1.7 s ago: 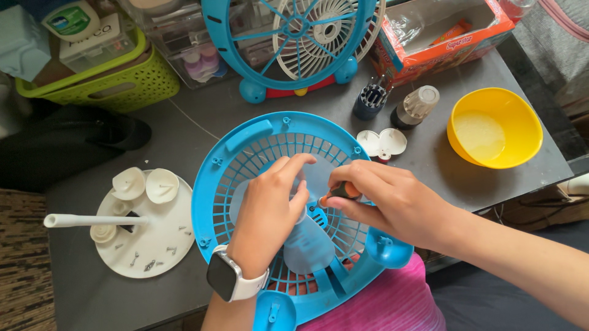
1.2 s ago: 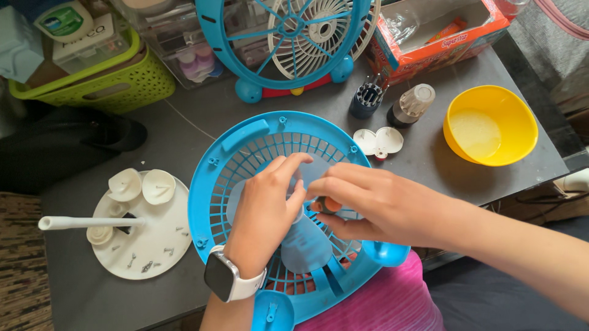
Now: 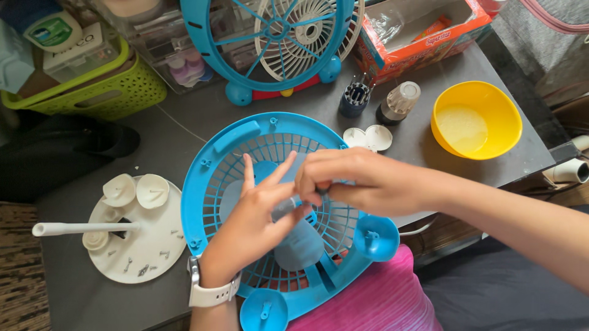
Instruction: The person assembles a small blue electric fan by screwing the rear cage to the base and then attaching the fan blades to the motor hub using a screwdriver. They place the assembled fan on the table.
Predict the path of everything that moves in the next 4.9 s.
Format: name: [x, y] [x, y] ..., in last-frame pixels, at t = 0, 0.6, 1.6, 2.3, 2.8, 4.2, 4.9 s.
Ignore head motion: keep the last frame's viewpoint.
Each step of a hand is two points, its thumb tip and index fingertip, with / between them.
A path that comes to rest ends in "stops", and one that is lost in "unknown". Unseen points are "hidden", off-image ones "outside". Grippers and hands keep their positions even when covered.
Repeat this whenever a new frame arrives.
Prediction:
black and orange screwdriver: [320, 190] [333, 187] [359, 174] [342, 186] [327, 189] [327, 210] [315, 210]
left hand: [307, 214]/[317, 201] [290, 191]/[303, 180] [286, 195]/[300, 185] [289, 226]/[293, 196] [293, 225]/[295, 189] [287, 232]/[290, 200] [288, 234]/[294, 210]
right hand: [335, 200]/[314, 204] [329, 198]/[322, 190] [367, 173]/[365, 162] [329, 199]/[330, 177] [317, 202]/[316, 177] [314, 229]/[308, 211] [332, 228]/[308, 203]

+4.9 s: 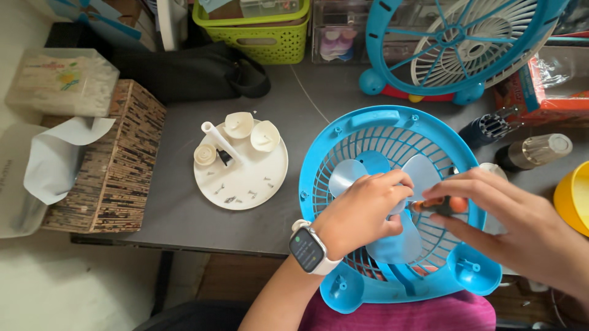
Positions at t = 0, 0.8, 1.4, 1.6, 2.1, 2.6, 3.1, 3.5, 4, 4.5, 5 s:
black and orange screwdriver: [437, 205] [432, 195] [530, 164] [454, 195] [398, 197] [386, 213] [395, 203] [394, 201] [393, 199] [386, 212] [390, 198]
blue fan cage with motor: [394, 201] [394, 201] [394, 201] [394, 201] [390, 191] [393, 195] [393, 195] [392, 194] [391, 195] [387, 191] [387, 191]
translucent three-blade fan propeller: [393, 202] [387, 195] [388, 190] stops
left hand: [394, 218]/[408, 199] [413, 210]/[424, 185] [337, 200]/[336, 187] [320, 199]/[302, 179] [318, 204]/[317, 195] [321, 204]/[318, 201] [321, 206]/[318, 202] [320, 205]/[318, 199] [320, 207]/[317, 201] [359, 222]/[342, 172] [379, 212]/[390, 175]
right hand: [446, 229]/[436, 196] [432, 217]/[440, 195] [536, 177]/[542, 139] [463, 212]/[467, 176] [399, 215]/[393, 186] [388, 232]/[379, 206] [395, 223]/[386, 197] [397, 220]/[385, 195] [391, 218]/[384, 192] [402, 234]/[392, 211] [375, 211]/[413, 202]

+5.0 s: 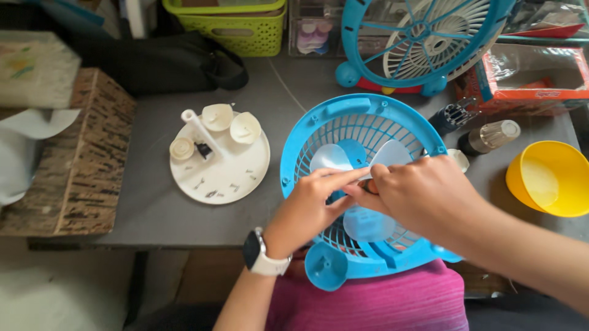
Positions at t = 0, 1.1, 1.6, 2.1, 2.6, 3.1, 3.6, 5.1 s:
black and orange screwdriver: [367, 186] [365, 180] [367, 180] [370, 180] [376, 182] [383, 183] [357, 194] [375, 189]
left hand: [358, 199]/[367, 165] [359, 196]/[365, 175] [364, 211]/[362, 177] [364, 199]/[368, 180] [357, 206]/[365, 174] [379, 203]/[374, 187] [365, 203]/[373, 181] [365, 205]/[373, 177]
right hand: [354, 199]/[388, 190] [362, 196]/[406, 184] [380, 202]/[376, 188] [372, 202]/[411, 179] [387, 203]/[358, 189] [381, 198]/[423, 188] [405, 214]/[365, 205] [406, 194]/[392, 176]

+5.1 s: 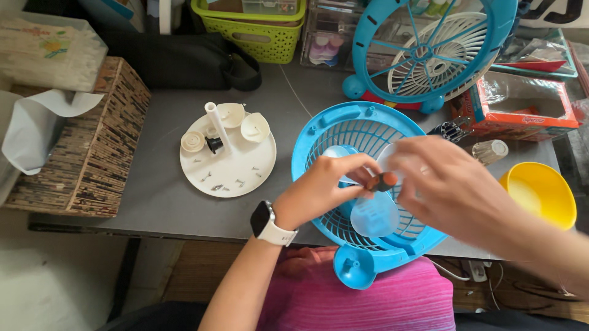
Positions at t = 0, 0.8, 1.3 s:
left hand: [370, 196]/[378, 171] [388, 207]/[371, 183] [373, 197]/[383, 184]
right hand: [406, 188]/[396, 170] [404, 200]/[410, 177] [406, 212]/[382, 204]

